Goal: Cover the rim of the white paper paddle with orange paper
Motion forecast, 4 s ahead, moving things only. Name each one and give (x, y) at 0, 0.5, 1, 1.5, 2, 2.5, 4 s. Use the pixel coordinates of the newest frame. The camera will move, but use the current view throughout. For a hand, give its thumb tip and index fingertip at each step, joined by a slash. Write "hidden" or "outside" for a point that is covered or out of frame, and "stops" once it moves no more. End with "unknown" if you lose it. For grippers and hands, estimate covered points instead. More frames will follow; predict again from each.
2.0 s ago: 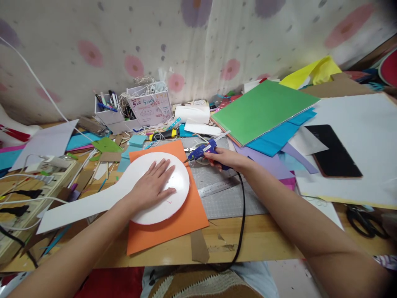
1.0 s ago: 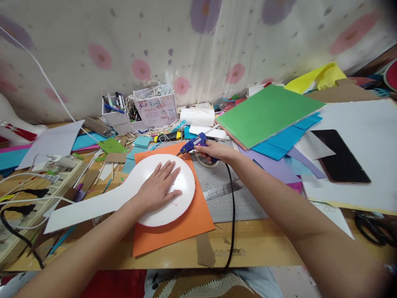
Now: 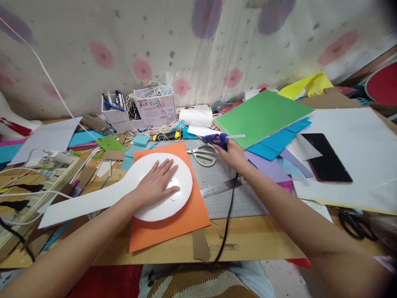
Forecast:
orange paper sheet: (169, 203) (169, 203) (171, 202) (173, 193) (174, 189) (174, 191) (168, 197)
left hand: (179, 188)/(179, 167) (172, 167)/(173, 152) (177, 147)/(178, 143) (173, 140)/(171, 139) (182, 175)/(183, 163) (184, 180)/(185, 166) (174, 164)/(180, 146)
right hand: (215, 145)/(220, 140) (215, 149)/(219, 145) (206, 161)/(207, 158) (187, 149)/(186, 149) (185, 148)/(184, 151) (182, 151)/(181, 155) unknown

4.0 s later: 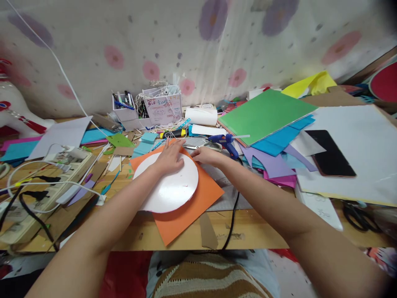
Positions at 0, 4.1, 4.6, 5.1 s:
left hand: (181, 159)/(186, 142) (181, 158)/(187, 159) stops

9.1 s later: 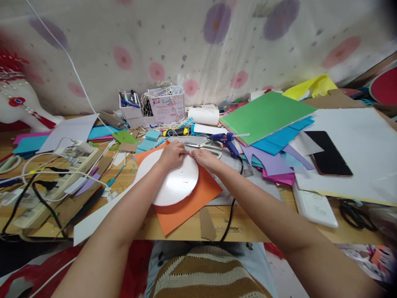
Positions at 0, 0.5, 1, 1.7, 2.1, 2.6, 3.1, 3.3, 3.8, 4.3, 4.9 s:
right hand: (191, 152)/(191, 160) (196, 150)/(191, 156) (196, 149)/(190, 150) (198, 155)/(192, 150) (199, 159)/(194, 152) (205, 164)/(197, 158) (204, 163)/(198, 156) (201, 162)/(197, 155) (201, 163)/(196, 155) (201, 164)/(195, 159) (201, 143)/(191, 144)

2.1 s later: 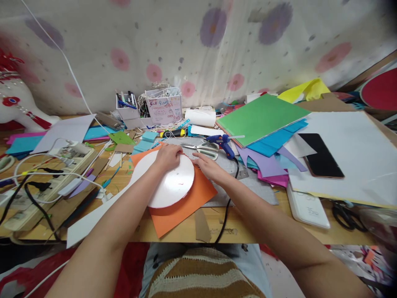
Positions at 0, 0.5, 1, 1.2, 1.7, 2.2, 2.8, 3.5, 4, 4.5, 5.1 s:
left hand: (176, 155)/(182, 154) (177, 155)/(183, 153) (177, 155)/(182, 154) (176, 155)/(187, 151) (178, 155)/(189, 157) (178, 155)/(189, 157) (178, 156)/(188, 158) (175, 157)/(184, 150) (176, 157)/(184, 151) (174, 157)/(183, 151) (171, 156)/(180, 149)
right hand: (195, 160)/(190, 153) (200, 166)/(193, 159) (200, 164)/(194, 158) (197, 164)/(193, 157) (197, 165)/(192, 157) (197, 166)/(191, 160) (196, 145)/(186, 146) (203, 144)/(190, 148) (201, 147)/(187, 149) (202, 155)/(201, 156) (183, 156)/(183, 160)

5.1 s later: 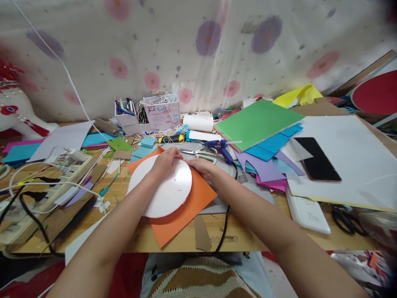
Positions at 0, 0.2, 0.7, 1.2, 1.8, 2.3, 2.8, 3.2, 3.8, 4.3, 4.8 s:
white paper paddle: (158, 189) (158, 188) (158, 187) (161, 188) (165, 157) (158, 168) (173, 169) (182, 169) (176, 193) stops
orange paper sheet: (170, 193) (170, 192) (169, 192) (178, 191) (176, 162) (174, 174) (176, 166) (176, 161) (165, 191) stops
left hand: (170, 162)/(179, 155) (170, 162)/(179, 155) (172, 162)/(180, 156) (178, 147)/(181, 148) (154, 128)/(152, 115) (92, 140)/(93, 136) (136, 142)/(135, 134) (144, 141)/(143, 135) (160, 166)/(162, 160) (160, 168)/(163, 162) (166, 167)/(170, 155)
right hand: (181, 162)/(182, 166) (181, 161)/(183, 165) (183, 169)/(184, 172) (187, 167)/(182, 164) (190, 143)/(188, 141) (186, 151)/(183, 150) unknown

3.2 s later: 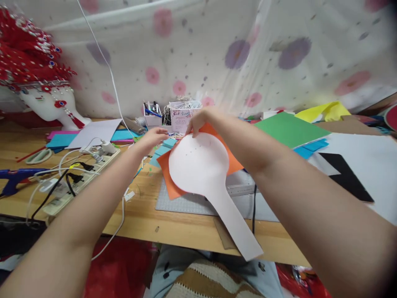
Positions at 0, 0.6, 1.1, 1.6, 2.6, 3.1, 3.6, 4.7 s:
blue hot glue gun: (238, 151) (238, 151) (238, 151) (239, 152) (197, 140) (192, 142) (191, 141) (200, 139)
white paper paddle: (202, 170) (194, 192) stops
orange paper sheet: (197, 161) (184, 189) (187, 190) stops
left hand: (172, 139)/(170, 134) (181, 164)/(183, 160) (181, 167)/(183, 161) (187, 166)/(191, 156) (181, 167)/(178, 155) (180, 167)/(177, 155) (180, 167)/(176, 155) (189, 167)/(182, 154)
right hand: (195, 138)/(189, 136) (184, 159)/(180, 157) (217, 160)/(220, 164) (233, 160)/(241, 158) (195, 146)/(200, 148) (189, 148)/(197, 148) (189, 149)/(197, 148) (198, 146)/(207, 147)

